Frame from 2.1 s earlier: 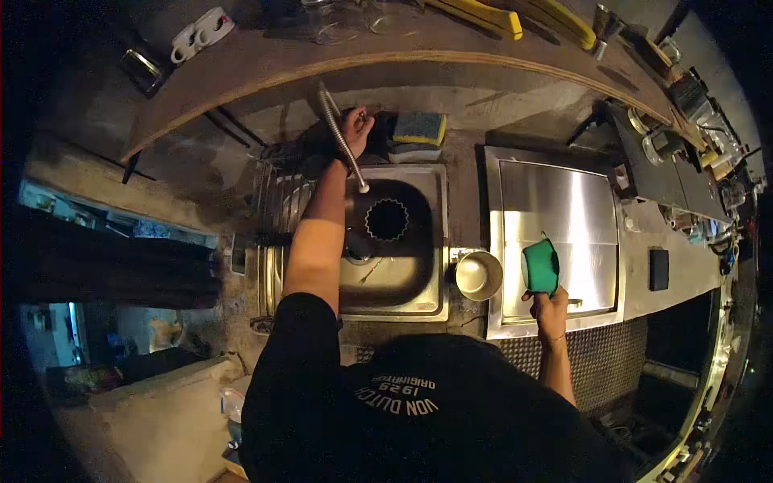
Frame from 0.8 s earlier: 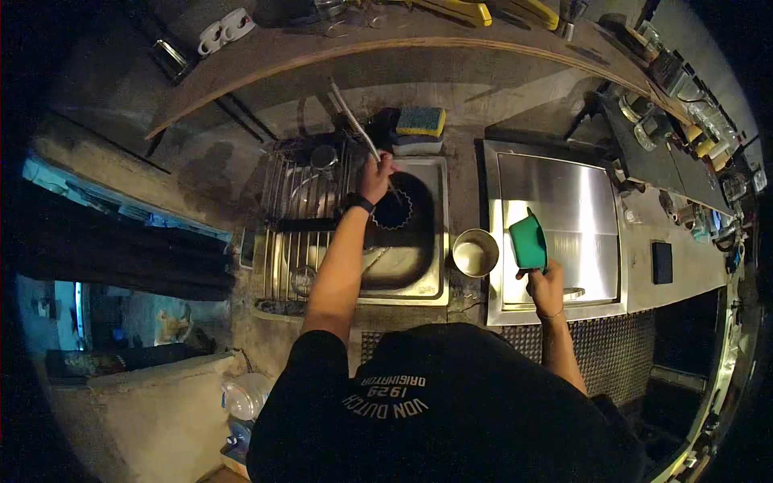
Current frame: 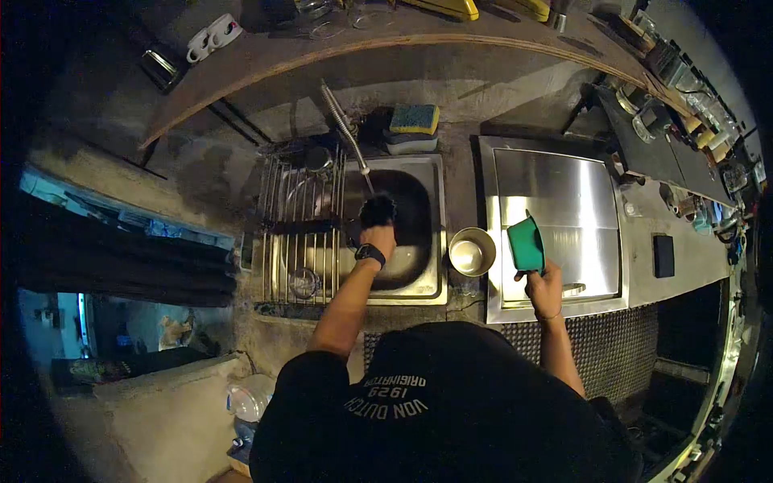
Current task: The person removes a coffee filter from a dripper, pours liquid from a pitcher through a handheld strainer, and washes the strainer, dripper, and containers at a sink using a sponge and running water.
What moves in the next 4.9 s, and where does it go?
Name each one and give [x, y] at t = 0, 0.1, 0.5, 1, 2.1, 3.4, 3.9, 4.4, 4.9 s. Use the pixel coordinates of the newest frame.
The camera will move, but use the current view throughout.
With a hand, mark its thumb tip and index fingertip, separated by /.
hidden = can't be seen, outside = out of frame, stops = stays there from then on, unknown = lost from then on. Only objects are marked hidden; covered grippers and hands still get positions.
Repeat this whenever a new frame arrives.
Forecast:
black fluted coffee dripper: [378, 211] [368, 215] [395, 257] [393, 249] stops
small black pitcher: [360, 234] [360, 234] [360, 234] [358, 234] [370, 207] [379, 205] [371, 201] stops
left hand: [391, 230]/[385, 221] [387, 236]/[381, 233] [392, 259]/[383, 262] [380, 239]/[370, 248] [377, 224]/[370, 224] [379, 205]/[373, 203] [386, 206]/[381, 202] [388, 202]/[385, 199] [380, 207]/[378, 203]

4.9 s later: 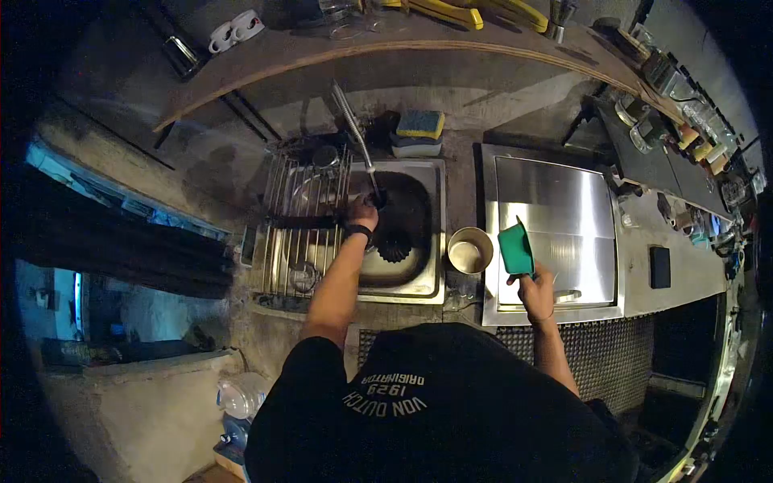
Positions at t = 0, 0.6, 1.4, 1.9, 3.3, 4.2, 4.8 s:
green plastic strainer: [516, 250] [512, 252] [507, 248] hidden [524, 246] [344, 261] [280, 411]
small black pitcher: [374, 199] [378, 212] [374, 213] [361, 216] [304, 160] [295, 159] [295, 159]
left hand: [383, 208]/[380, 204] [389, 228]/[387, 224] [399, 216]/[397, 214] [395, 236]/[388, 238] [305, 175]/[297, 148] [361, 287]/[372, 283] [206, 390]/[214, 384]

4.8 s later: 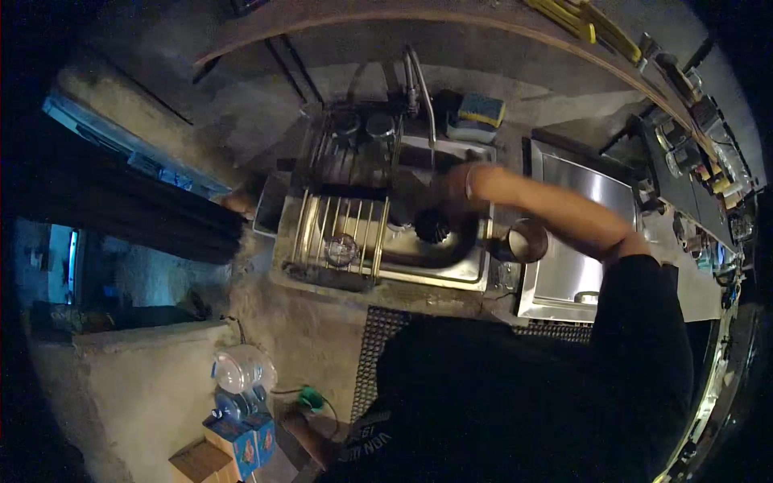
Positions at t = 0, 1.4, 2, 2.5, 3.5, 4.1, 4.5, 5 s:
green plastic strainer: [310, 397] hidden [433, 370] [471, 379] [677, 382] [695, 376] [717, 397] [712, 405]
steel shaker cup: [523, 242] [523, 242] [522, 238] [613, 365] [655, 467] [688, 441] [703, 429] [710, 423]
left hand: [224, 374]/[233, 366] [286, 350]/[287, 342] [418, 352]/[425, 335] [505, 346]/[500, 341] [674, 383]/[672, 378] [692, 378]/[688, 381] [716, 394]/[718, 391] [713, 400]/[713, 399]
right hand: [430, 201]/[426, 191] [487, 138]/[480, 140] [508, 259]/[538, 242] [592, 390]/[627, 358] [655, 458]/[653, 465] [686, 438]/[685, 443] [702, 423]/[701, 429] [709, 418]/[709, 424]

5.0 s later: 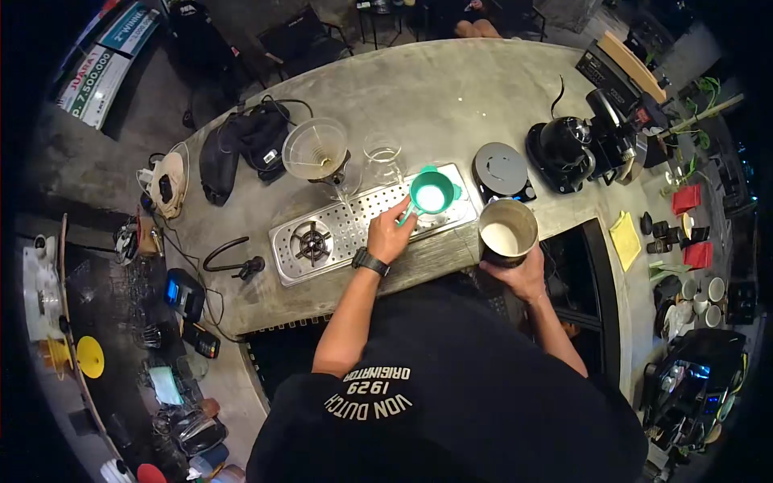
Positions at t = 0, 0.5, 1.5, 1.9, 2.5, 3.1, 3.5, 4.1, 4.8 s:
steel shaker cup: [507, 232] [476, 207] [466, 206] [469, 207] [469, 206] [468, 204] [466, 203] [465, 199] [449, 196]
left hand: [412, 219]/[407, 202] [407, 228]/[408, 208] [407, 228]/[407, 212] stops
right hand: [487, 267]/[511, 223] [490, 243]/[498, 191] [489, 241]/[486, 186] [494, 240]/[487, 186] [495, 240]/[489, 186] [494, 235]/[484, 181] [495, 233]/[483, 178] [497, 227]/[482, 172] [494, 206]/[462, 165]

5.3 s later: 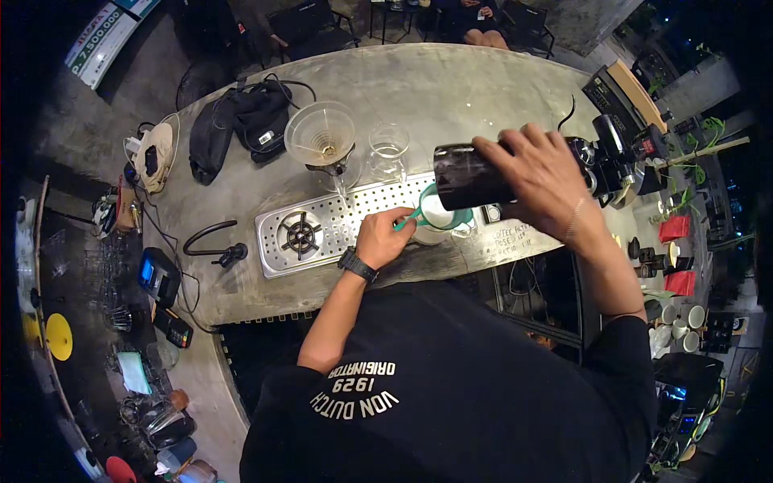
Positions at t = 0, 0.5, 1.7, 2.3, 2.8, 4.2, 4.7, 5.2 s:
steel shaker cup: [473, 176] [466, 195] [496, 154] [445, 132] stops
left hand: [410, 227]/[408, 217] [411, 225]/[410, 216] [408, 224]/[406, 217] [405, 226]/[403, 218] [409, 228]/[411, 213] [401, 242]/[404, 232] [401, 247]/[405, 242] [400, 232]/[406, 228]
right hand: [509, 193]/[482, 148] [500, 210]/[481, 167] [497, 192]/[498, 153] [431, 157]/[454, 128] [466, 205]/[467, 192] [434, 235]/[461, 183] [432, 240]/[451, 182] [435, 235]/[461, 180]

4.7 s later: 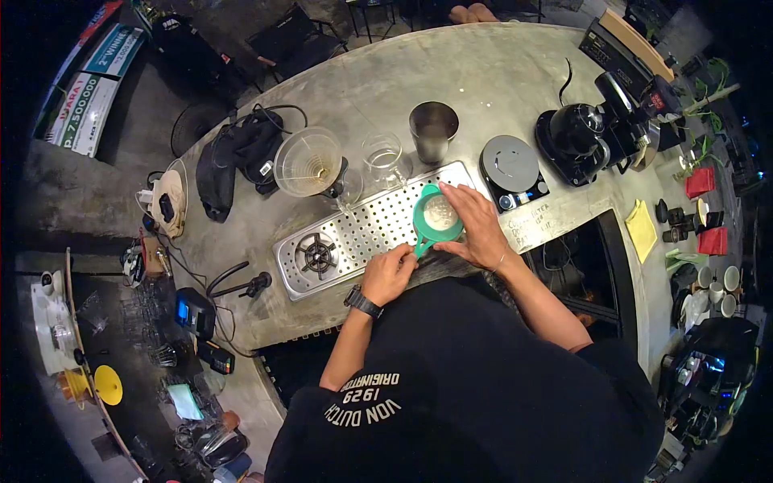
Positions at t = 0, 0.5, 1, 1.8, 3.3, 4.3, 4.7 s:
green plastic strainer: [438, 215] [443, 211] [439, 214] [439, 215] [433, 199] [435, 205] [437, 206]
left hand: [409, 258]/[413, 251] [403, 245]/[410, 238] [412, 256]/[419, 256] [410, 254]/[413, 249] [406, 230]/[411, 225] stops
right hand: [438, 247]/[444, 186] [440, 241]/[458, 179] [441, 244]/[452, 185] [442, 242]/[452, 190] [463, 226]/[457, 210] stops

